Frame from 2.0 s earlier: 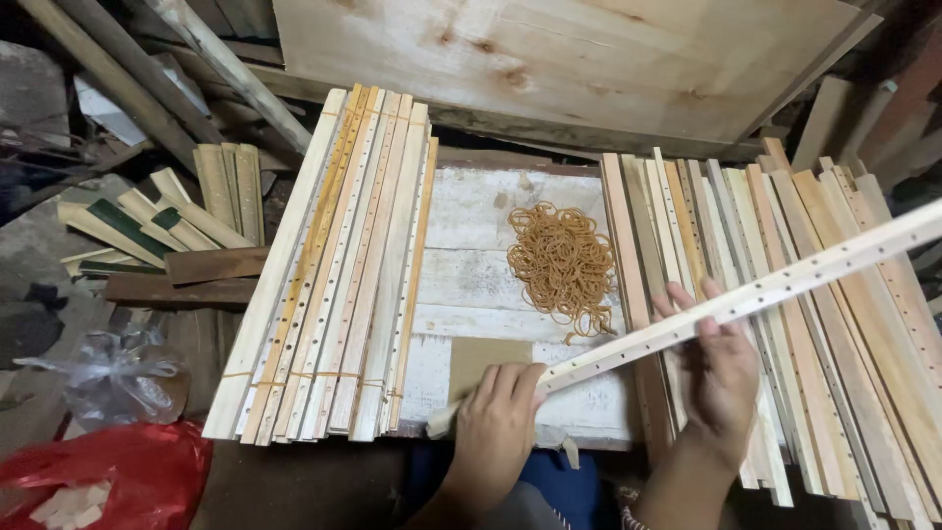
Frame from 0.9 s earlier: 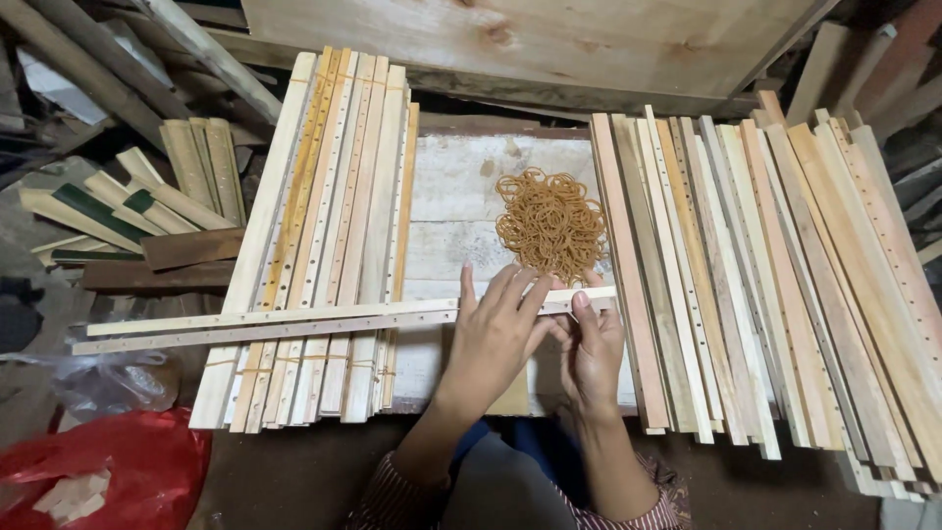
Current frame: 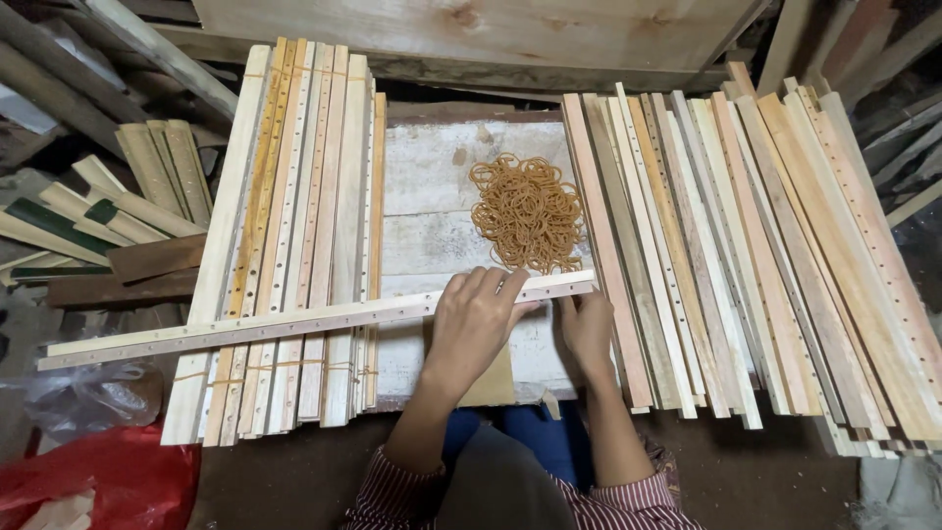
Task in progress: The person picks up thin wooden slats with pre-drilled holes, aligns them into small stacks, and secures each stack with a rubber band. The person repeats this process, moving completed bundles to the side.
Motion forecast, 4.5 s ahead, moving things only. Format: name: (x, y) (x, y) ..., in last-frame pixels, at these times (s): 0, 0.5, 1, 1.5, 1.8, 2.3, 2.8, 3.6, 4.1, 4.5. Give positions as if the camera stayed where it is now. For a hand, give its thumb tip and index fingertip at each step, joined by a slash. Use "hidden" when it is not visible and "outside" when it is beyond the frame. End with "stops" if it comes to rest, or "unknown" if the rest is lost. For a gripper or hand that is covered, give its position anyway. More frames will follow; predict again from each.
pair of drilled slats, cream and mauve: (321, 321) (325, 320) (320, 322) (332, 321) (334, 319) (337, 325) (332, 313) (485, 158) (517, 175) (621, 213)
rubber band: hidden (553, 268) (599, 285) (535, 303) (565, 303) (567, 306) (565, 319) (555, 340) (535, 365) (409, 359)
left hand: (533, 308)/(525, 277) (534, 311)/(524, 281) (533, 312)/(523, 281) (543, 311)/(541, 278) (546, 314)/(542, 284) (550, 328)/(547, 296) (543, 333)/(533, 313) (541, 312)/(518, 270) (538, 319)/(518, 289) (517, 377)/(514, 334)
right hand: (562, 292)/(563, 285) (543, 274)/(544, 280) (606, 283)/(615, 274) (511, 340)/(516, 332) (631, 316)/(619, 343) (571, 303)/(575, 285) (558, 339)/(551, 302) (548, 347)/(543, 330) (524, 366)/(512, 370) (574, 277)/(574, 242)

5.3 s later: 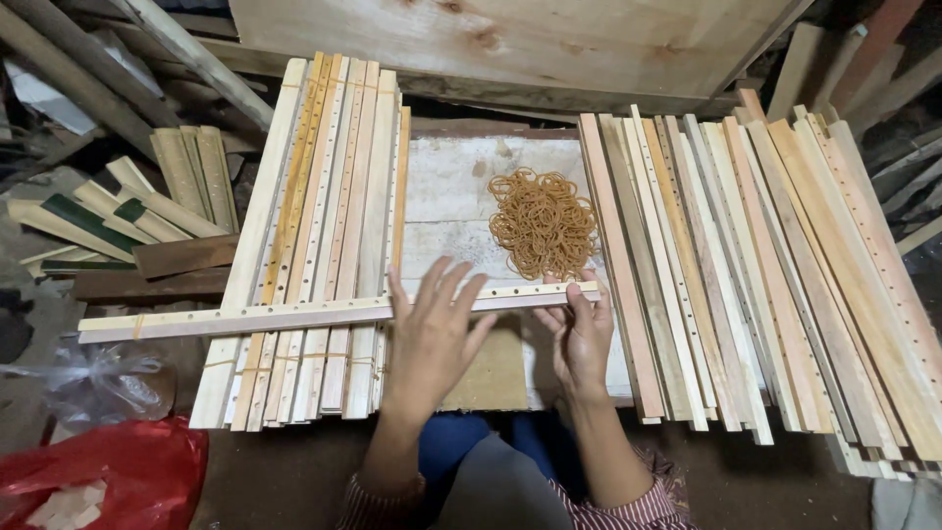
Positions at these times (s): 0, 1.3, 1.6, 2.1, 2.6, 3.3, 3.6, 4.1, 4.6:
pair of drilled slats, cream and mauve: (341, 312) (349, 317) (351, 319) (364, 318) (364, 321) (361, 321) (354, 319) (354, 320) (412, 218)
rubber band: (138, 327) (149, 323) (150, 324) (157, 322) (160, 320) (161, 313) (168, 306) (171, 304) (280, 65)
rubber band: hidden (604, 275) (617, 296) (578, 320) (564, 325) (575, 328) (565, 330) (568, 340) hidden
left hand: (496, 319)/(484, 282) (527, 332)/(516, 299) (528, 337)/(526, 299) (544, 335)/(535, 299) (548, 338)/(554, 302) (543, 347)/(536, 317) (544, 348)/(537, 320) (540, 355)/(536, 329) (531, 370)/(538, 364)
right hand: (575, 288)/(584, 274) (609, 258)/(615, 274) (623, 281)/(627, 277) (560, 351)/(538, 313) (637, 337)/(624, 343) (575, 355)/(573, 312) (556, 357)/(551, 317) (557, 358)/(555, 329) (548, 383)/(530, 381)

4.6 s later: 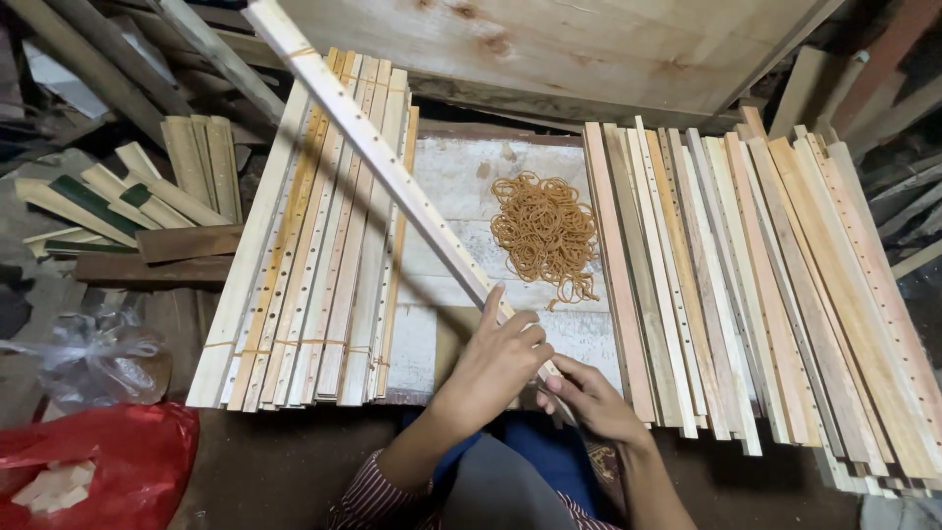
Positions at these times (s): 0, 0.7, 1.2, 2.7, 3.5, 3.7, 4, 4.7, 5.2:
pair of drilled slats, cream and mauve: (419, 211) (430, 234) (417, 224) (414, 241) stops
pair of drilled slats, cream and pink: (767, 283) (767, 283) (767, 283) (767, 283) (766, 254) (745, 251) (731, 249) (723, 246) (713, 246)
left hand: (530, 366)/(537, 360) (439, 372)/(452, 334) (426, 381)/(426, 337) (705, 395)/(721, 370) (716, 405)/(719, 364) (717, 405)/(719, 363) (719, 404)/(722, 361) (719, 402)/(725, 369) (721, 401)/(725, 369)
right hand: (547, 379)/(528, 377) (436, 348)/(427, 343) (419, 340)/(413, 325) (755, 391)/(763, 381) (766, 385)/(780, 374) (748, 383)/(763, 373) (734, 381)/(749, 364) (732, 380)/(742, 362) (729, 374)/(738, 371)

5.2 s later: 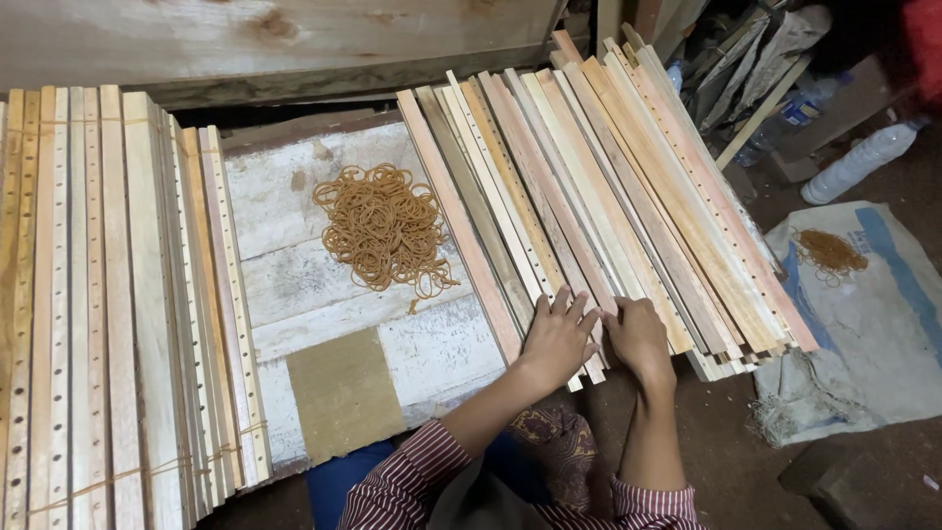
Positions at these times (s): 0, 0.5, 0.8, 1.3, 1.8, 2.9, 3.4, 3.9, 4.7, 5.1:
pair of drilled slats, cream and pink: (555, 194) (564, 196) (568, 183) (554, 273) (296, 359) (156, 422) (166, 425) (162, 429) (161, 428) (163, 436)
rubber band: hidden hidden hidden hidden hidden hidden hidden hidden (479, 291) (457, 316)
left hand: (599, 347)/(597, 313) (606, 318)/(594, 286) (594, 312)/(593, 294) (459, 383)/(458, 347) (130, 495)/(137, 420) (370, 354)/(353, 323) (395, 343)/(381, 314) (399, 340)/(378, 318) (402, 351)/(375, 332) (408, 360)/(382, 333)
right hand: (604, 313)/(614, 305) (619, 312)/(625, 312) (578, 343)/(564, 340) (541, 283)/(533, 248) (517, 261)/(508, 242) (422, 299)/(450, 268) (445, 290)/(442, 275) (447, 297)/(448, 287) (487, 290)/(494, 279) (442, 354)/(428, 284)

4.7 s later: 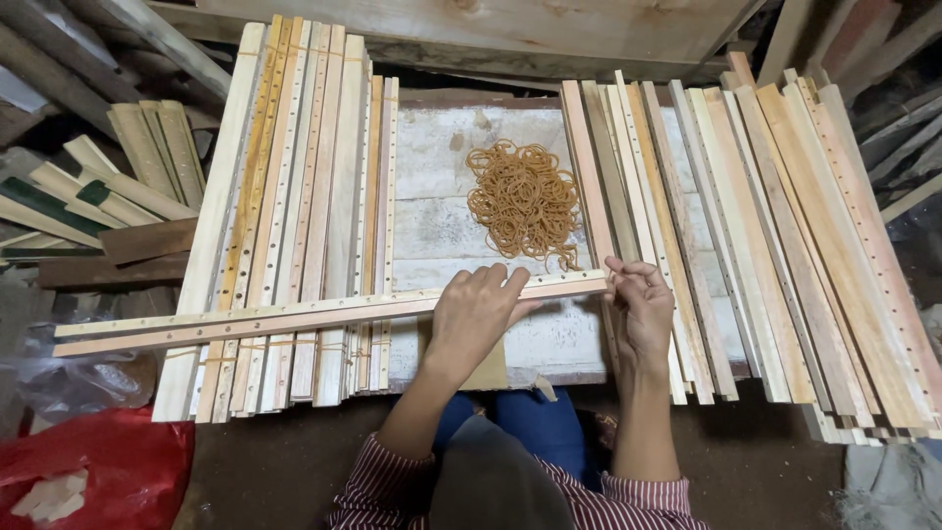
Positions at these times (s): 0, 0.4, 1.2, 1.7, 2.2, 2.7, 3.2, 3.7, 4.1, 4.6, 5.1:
pair of drilled slats, cream and pink: (336, 309) (342, 314) (351, 323) (364, 219) (554, 167) (560, 183) (592, 185) (735, 225) (722, 262) (718, 280) (731, 289)
rubber band: (608, 277) (590, 290) (584, 318) (585, 327) (599, 308) (557, 328) (550, 355) (532, 365) (535, 336) stops
left hand: (535, 307)/(517, 283) (545, 314)/(528, 284) (552, 329)/(561, 298) (557, 313)/(582, 299) (596, 278)/(576, 240) (574, 298)/(569, 270) (570, 324)/(571, 290) (559, 384)/(550, 316) (544, 349)/(534, 317) (533, 355)/(541, 323) (557, 346)/(549, 317)
right hand: (616, 277)/(625, 269) (574, 319)/(563, 257) (650, 320)/(617, 284) (576, 348)/(584, 311) (586, 316)/(598, 298) (560, 306)/(541, 312) (560, 320)/(544, 336) (643, 279)/(657, 253) (653, 280)/(669, 266) (655, 291)/(669, 280) (657, 297)/(674, 287)

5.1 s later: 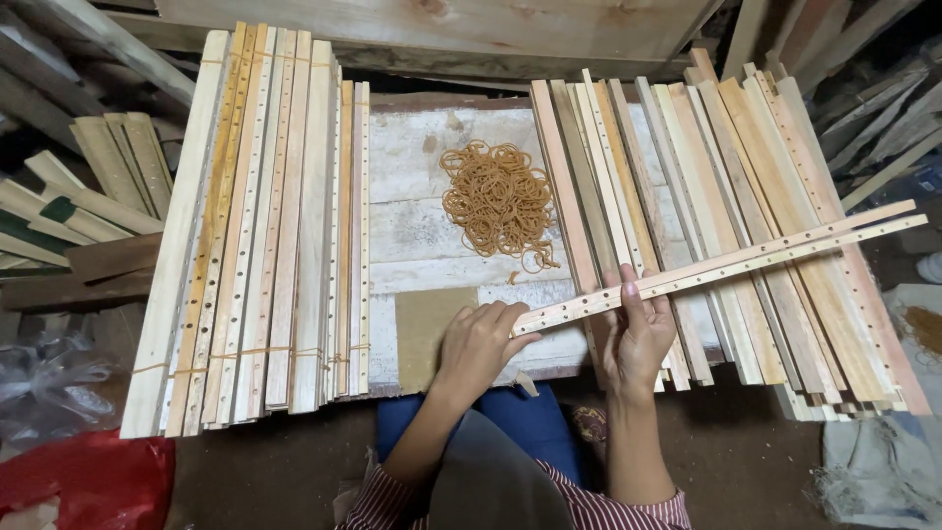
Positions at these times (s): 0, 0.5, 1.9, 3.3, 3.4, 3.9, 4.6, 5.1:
pair of drilled slats, cream and pink: (699, 274) (637, 297) (273, 311) (287, 315) (287, 315) (265, 334) (271, 193) (486, 141)
rubber band: (511, 327) hidden (59, 345) (61, 353) (61, 351) (3, 404) outside hidden
rubber band: hidden hidden (550, 255) (567, 265) (568, 263) (509, 289) (540, 310) (542, 298)
left hand: (535, 339)/(526, 310) (448, 312)/(453, 280) (494, 290)/(491, 262) (493, 294)/(493, 276) (494, 296)/(498, 280) (488, 292)/(507, 256) (519, 299)/(532, 299) (532, 273)/(516, 245)
right hand: (630, 285)/(646, 276) (828, 286)/(825, 280) (543, 268)/(535, 257) (595, 260)/(581, 258) (557, 292)/(563, 249) (577, 315)/(563, 366) (552, 319)/(550, 297) (543, 311)/(543, 292)

